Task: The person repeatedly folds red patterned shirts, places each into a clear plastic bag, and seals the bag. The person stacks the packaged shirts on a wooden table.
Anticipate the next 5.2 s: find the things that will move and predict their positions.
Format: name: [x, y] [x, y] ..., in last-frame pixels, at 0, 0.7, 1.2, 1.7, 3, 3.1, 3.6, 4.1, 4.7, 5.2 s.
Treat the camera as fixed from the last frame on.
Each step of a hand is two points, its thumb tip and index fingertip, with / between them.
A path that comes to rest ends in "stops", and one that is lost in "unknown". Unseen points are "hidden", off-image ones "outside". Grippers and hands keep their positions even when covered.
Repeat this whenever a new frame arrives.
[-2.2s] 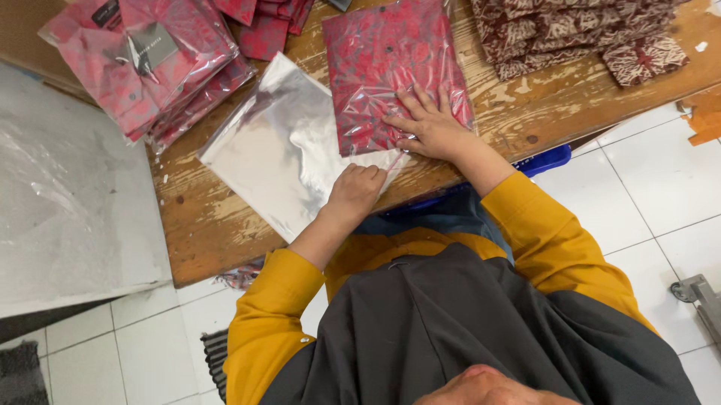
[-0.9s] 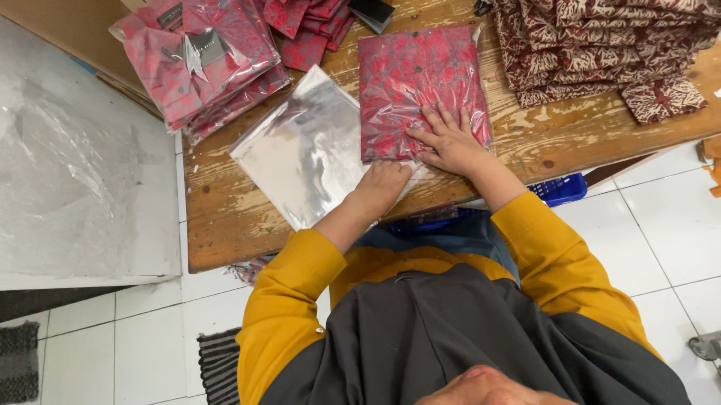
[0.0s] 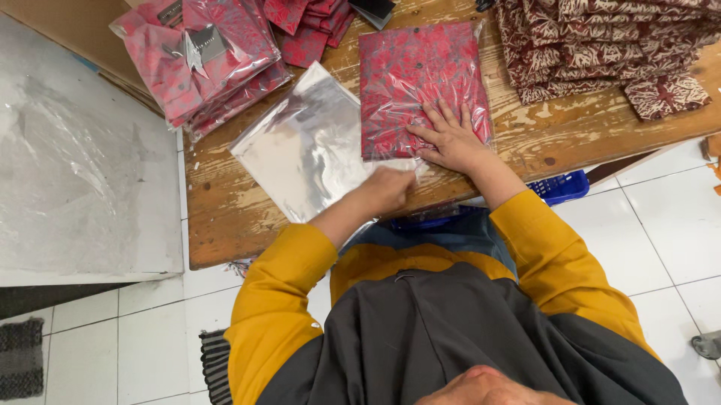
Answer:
red patterned shirt in clear bag: [424, 91] [425, 88] [425, 91] [421, 95] [419, 123] [414, 117] [171, 47] [180, 47] stops
red patterned shirt: hidden hidden hidden hidden hidden hidden hidden outside outside [415, 87]
left hand: [410, 195]/[416, 190] [414, 189]/[419, 182] [405, 175]/[408, 172] [434, 249]/[441, 234] [390, 178]/[386, 152] [425, 185]/[420, 145] [124, 88]/[111, 83] outside outside [369, 158]/[377, 121]
right hand: [420, 156]/[409, 128] [420, 154]/[410, 126] [418, 155]/[408, 125] [420, 160]/[411, 127] [481, 160]/[488, 160] [477, 134]/[476, 137] [402, 130]/[402, 127] [399, 116]/[401, 111] [401, 115]/[404, 111] [495, 84]/[451, 84]

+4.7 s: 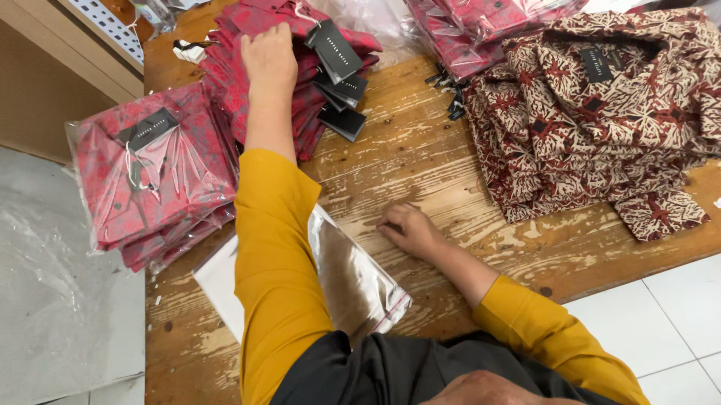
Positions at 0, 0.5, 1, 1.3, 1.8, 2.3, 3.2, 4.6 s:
red patterned shirt: [282, 39] [394, 213] [391, 228] [391, 224] [391, 223] [391, 224] [401, 234] [396, 230]
left hand: [283, 40]/[284, 35] [354, 285]/[360, 252] [394, 281]/[405, 265] [389, 238]/[390, 225] [320, 265]/[297, 243] [327, 245]/[321, 239] [406, 281]/[390, 246] [356, 239]/[336, 215]
right hand: [383, 231]/[386, 226] [468, 198]/[427, 196] [448, 244]/[454, 221] [449, 236]/[456, 237] [450, 237]/[457, 238] [449, 236]/[453, 232] [438, 270]/[447, 242] [440, 268]/[448, 240]

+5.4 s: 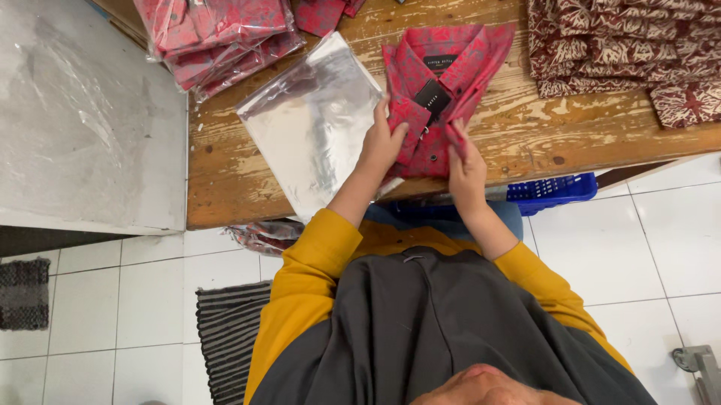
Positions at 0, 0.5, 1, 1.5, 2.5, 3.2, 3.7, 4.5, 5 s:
red patterned shirt: [437, 99] [329, 105] [242, 182] [393, 172] [421, 97] [424, 105] [390, 75] [422, 109] [470, 62]
clear plastic bag: [315, 126] [340, 132] [329, 130] [328, 72] [417, 15] [441, 27] [410, 12] [428, 58] [458, 49]
left hand: [409, 125]/[391, 104] [327, 134]/[318, 127] [256, 227]/[249, 217] [338, 229]/[345, 216] [375, 152]/[381, 141] [384, 138]/[381, 129] [380, 115]/[373, 111] [372, 124]/[354, 92] [338, 12]/[347, 15]
right hand: [452, 149]/[453, 130] [401, 159]/[398, 151] [380, 152]/[379, 150] [381, 65]/[385, 54] [470, 62]/[498, 12] [443, 35]/[443, 26] [454, 32]/[441, 22] [479, 125]/[495, 99] [544, 22]/[548, 11]

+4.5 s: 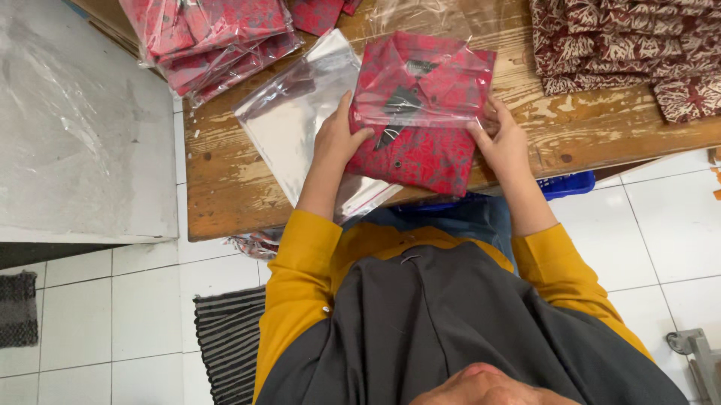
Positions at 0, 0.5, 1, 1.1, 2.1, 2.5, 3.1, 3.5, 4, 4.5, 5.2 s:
red patterned shirt: [419, 113] [469, 66] [510, 71] [507, 64] [385, 88] [383, 93] [386, 96] [380, 91] [381, 91] [380, 95] [386, 98]
clear plastic bag: [426, 62] [458, 54] [501, 71] [493, 70] [387, 92] [385, 97] [388, 100] [381, 95] [383, 96] [382, 99] [388, 102]
left hand: [370, 129]/[350, 97] [334, 18]/[343, 21] [380, 53]/[357, 2] [414, 82]/[387, 19] [384, 181]/[384, 165] [379, 173]/[380, 167] [394, 208]/[399, 204] [366, 182]/[364, 171] [382, 196]/[385, 185] [384, 183]/[384, 178] [391, 183]/[393, 180]
right hand: [477, 127]/[492, 101] [541, 25]/[544, 14] [491, 6]/outside [439, 20]/[439, 0] [393, 153]/[378, 122] [393, 151]/[378, 121] [395, 151]/[380, 121] stops

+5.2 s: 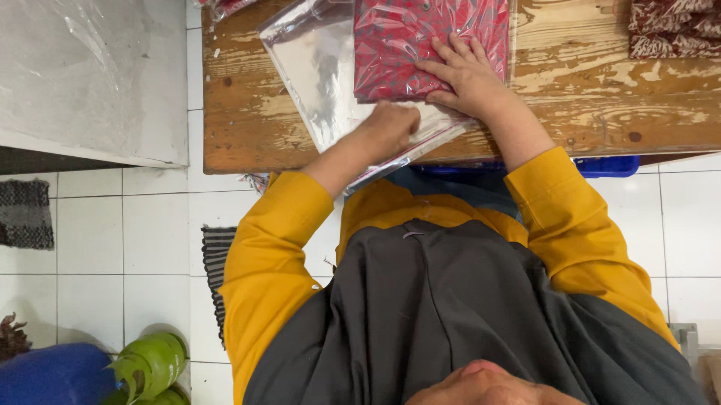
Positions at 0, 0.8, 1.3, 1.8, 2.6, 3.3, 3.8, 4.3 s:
red patterned shirt: [430, 42] [434, 42] [436, 32] [428, 35] outside outside stops
clear plastic bag: [431, 47] [435, 47] [437, 36] [429, 37] outside outside stops
red patterned shirt: hidden hidden hidden hidden hidden outside outside [508, 47]
left hand: [416, 144]/[419, 141] [436, 198]/[445, 194] [360, 114]/[359, 110] [359, 104]/[352, 102] outside outside [438, 1]/outside [385, 70]/[368, 41]
right hand: [427, 101]/[418, 64] [429, 101]/[419, 61] [489, 123]/[486, 114] [486, 91]/[501, 89] [477, 36]/[475, 29] [474, 35]/[477, 30] outside [571, 90]/[591, 71]

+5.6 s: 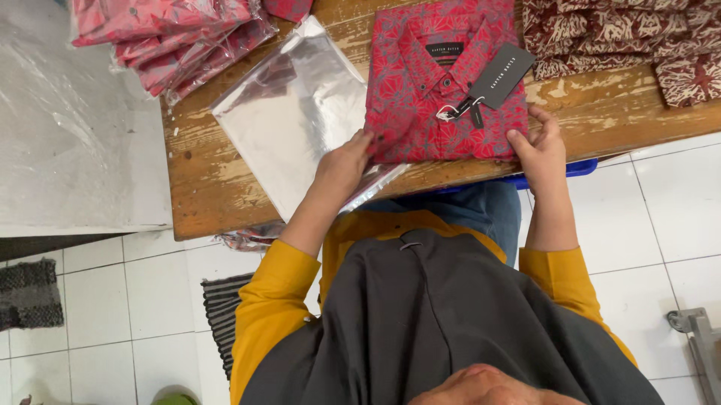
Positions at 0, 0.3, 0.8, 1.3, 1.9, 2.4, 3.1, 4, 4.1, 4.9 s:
red patterned shirt: [447, 84] [448, 79] [449, 85] [406, 84] [210, 195] [377, 179] [386, 100] [343, 78] [363, 88] [437, 94]
clear plastic bag: [302, 121] [302, 121] [302, 121] [302, 121] [322, 140] [332, 110] [351, 48] [332, 58] [354, 59] [430, 75]
left hand: [368, 159]/[370, 126] [397, 125]/[385, 106] [399, 100]/[385, 86] [403, 119]/[391, 123] [238, 249]/[225, 255] [337, 229]/[334, 220] [363, 161]/[353, 162] [350, 130]/[342, 135] [364, 122]/[356, 116] [328, 57]/[328, 56]
right hand: [511, 136]/[532, 111] [512, 132]/[530, 107] [490, 127]/[494, 114] [414, 171]/[411, 159] [374, 140]/[376, 137] unknown

